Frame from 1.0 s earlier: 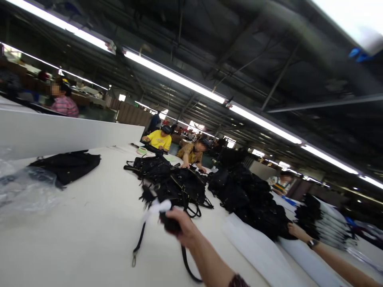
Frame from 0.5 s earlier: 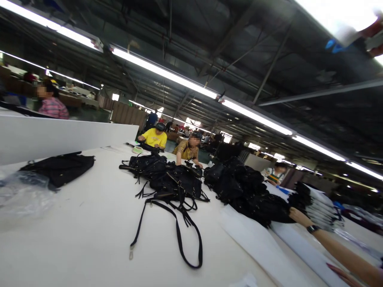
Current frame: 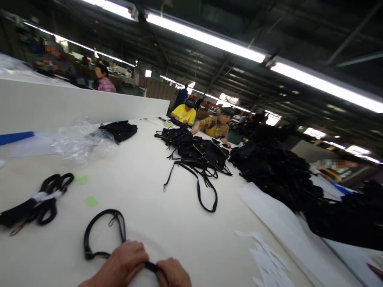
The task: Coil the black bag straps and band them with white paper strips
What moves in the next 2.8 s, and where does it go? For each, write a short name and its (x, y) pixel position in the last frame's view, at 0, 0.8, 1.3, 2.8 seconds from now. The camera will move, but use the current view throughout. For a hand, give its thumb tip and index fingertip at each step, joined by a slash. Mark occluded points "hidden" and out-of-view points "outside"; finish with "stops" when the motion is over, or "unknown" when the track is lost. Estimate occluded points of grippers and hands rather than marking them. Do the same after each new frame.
black bag strap with buckle and metal clips: (114, 249) (111, 266) (102, 276) (105, 269)
left hand: (138, 273)/(141, 277) (130, 260)/(132, 262) (128, 260)/(133, 262) (74, 241)/(80, 231)
right hand: (154, 264)/(154, 261) outside/(136, 281) outside (127, 286)/(127, 283)

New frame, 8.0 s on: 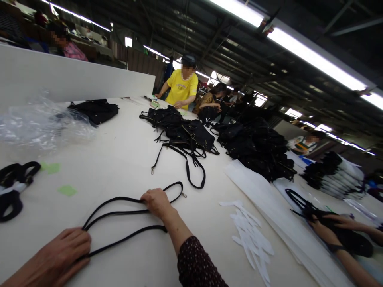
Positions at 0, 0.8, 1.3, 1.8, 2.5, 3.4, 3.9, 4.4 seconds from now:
black bag strap with buckle and metal clips: (130, 215) (125, 215) (124, 216) (129, 228) (127, 229) (135, 230) (135, 235) (137, 231)
left hand: (92, 257)/(92, 254) (92, 254)/(101, 248) (90, 253)/(95, 251) (85, 257)/(94, 250) (86, 232)/(91, 212) unknown
right hand: (148, 198)/(142, 198) (135, 220)/(133, 208) (117, 212)/(108, 204) (132, 227)/(124, 225) (124, 239)/(123, 241) (144, 234)/(148, 234) (144, 235)/(147, 235) (154, 228)/(156, 229)

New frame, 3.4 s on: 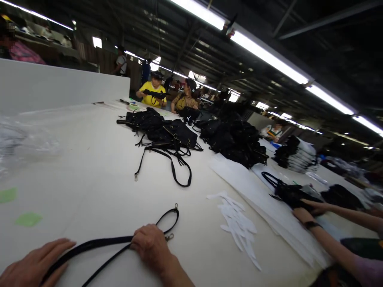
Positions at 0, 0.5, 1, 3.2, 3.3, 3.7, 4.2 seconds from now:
black bag strap with buckle and metal clips: (120, 243) (120, 249) (122, 244) hidden (103, 239) (100, 256) (95, 255)
right hand: (131, 245)/(135, 245) (131, 246)/(134, 245) (142, 236)/(144, 237) unknown

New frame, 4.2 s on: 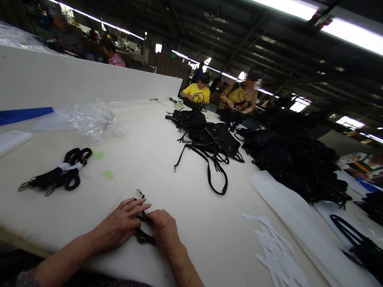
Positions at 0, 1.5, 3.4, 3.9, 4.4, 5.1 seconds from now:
black bag strap with buckle and metal clips: (142, 222) (135, 224) hidden hidden (160, 219) (152, 224)
white paper strip: hidden hidden hidden (268, 259) (212, 222) (158, 230)
left hand: (134, 223)/(138, 228) (130, 231)/(141, 207) unknown
right hand: (154, 220)/(146, 218) (146, 230)/(143, 223) (259, 259)/(254, 254) (269, 260)/(263, 254) (214, 217)/(211, 213) (157, 227)/(153, 215)

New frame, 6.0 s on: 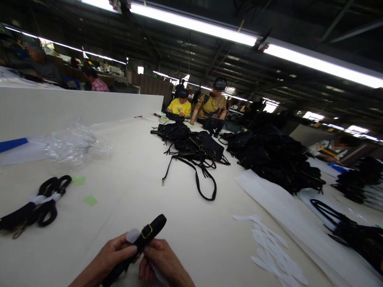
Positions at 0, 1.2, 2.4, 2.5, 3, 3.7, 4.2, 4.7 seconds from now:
black bag strap with buckle and metal clips: (138, 246) (136, 237) (133, 242) (133, 242) (132, 244) stops
white paper strip: (141, 249) (136, 248) (132, 243) (130, 243) (131, 245) (131, 245) (130, 243) (131, 241)
left hand: (136, 245)/(141, 239) (128, 244)/(135, 234) (125, 246)/(130, 231) (126, 247)/(130, 232) (124, 249)/(130, 234) stops
right hand: (143, 244)/(134, 258) (139, 252)/(130, 249) (136, 247)/(131, 237) (134, 247)/(130, 243) (135, 243)/(132, 245) (134, 241)/(130, 242) (134, 244)/(131, 233) (132, 242)/(131, 223)

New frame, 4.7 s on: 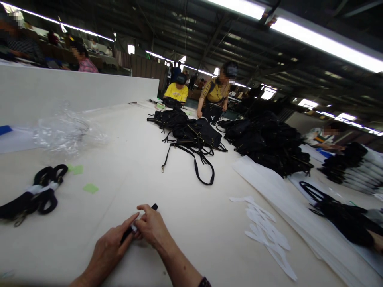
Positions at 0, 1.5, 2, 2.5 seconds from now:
white paper strip: (136, 222) (139, 231) (138, 227) (138, 223)
left hand: (130, 231)/(136, 215) (132, 231)/(144, 222) unknown
right hand: (138, 223)/(135, 207) (143, 220)/(138, 221) (142, 220)/(142, 220) (143, 213)/(145, 211)

